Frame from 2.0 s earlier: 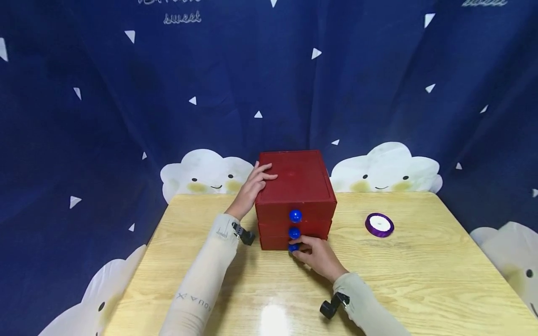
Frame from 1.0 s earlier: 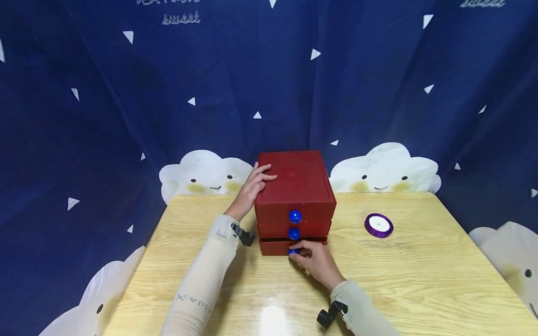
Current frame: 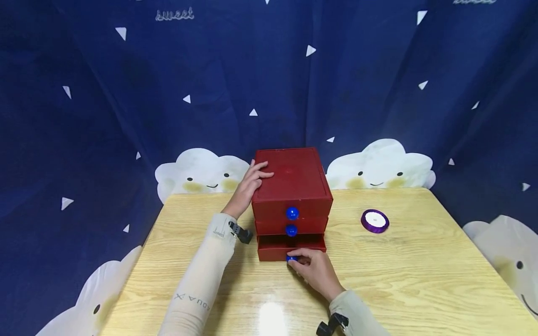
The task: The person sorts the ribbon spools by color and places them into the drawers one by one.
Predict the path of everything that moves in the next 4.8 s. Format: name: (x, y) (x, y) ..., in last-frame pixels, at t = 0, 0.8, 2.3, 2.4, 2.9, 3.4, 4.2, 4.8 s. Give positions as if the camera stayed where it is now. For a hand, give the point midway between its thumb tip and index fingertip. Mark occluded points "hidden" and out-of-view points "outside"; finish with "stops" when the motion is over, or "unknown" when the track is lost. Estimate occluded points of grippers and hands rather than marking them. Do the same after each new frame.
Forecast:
red drawer with blue knob: (291, 252) (292, 259) (293, 279) (293, 281) (294, 288) (295, 292) stops
right hand: (290, 258) (291, 267) (292, 288) (292, 291) (294, 298) (296, 301) (296, 303) (308, 308)

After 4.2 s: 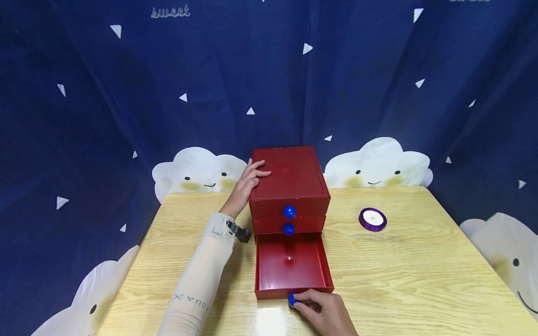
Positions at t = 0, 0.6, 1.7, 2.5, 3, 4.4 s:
right hand: (294, 302) (305, 306) (357, 288) (368, 246) (373, 232) (374, 215)

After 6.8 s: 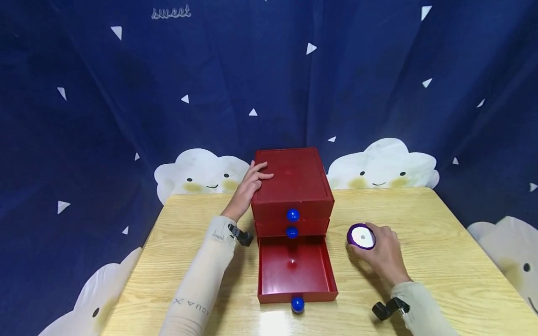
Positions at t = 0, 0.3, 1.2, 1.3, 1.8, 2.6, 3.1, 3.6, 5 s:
purple ribbon spool: (361, 237) (356, 240) (330, 253) (325, 253) (308, 256) (293, 268) stops
right hand: (361, 236) (354, 239) (326, 252) (321, 252) (304, 255) (291, 266) (289, 265) (299, 281) (293, 306)

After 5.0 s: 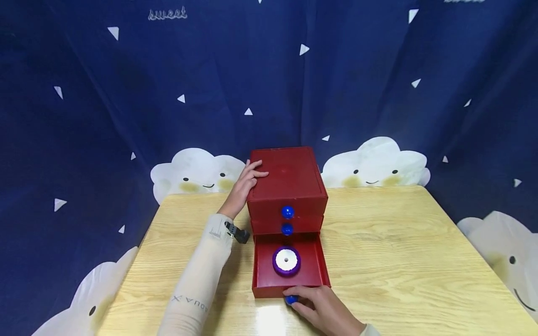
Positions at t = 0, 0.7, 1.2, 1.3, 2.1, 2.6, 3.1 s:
red drawer with blue knob: (291, 288) (288, 271) (287, 264) (287, 262) (286, 246) (286, 242) (285, 241)
purple ribbon spool: (287, 261) (284, 248) (284, 243) (284, 242) hidden hidden hidden
right hand: (288, 300) (286, 281) (286, 273) (286, 271) (286, 253) (286, 249) (287, 245)

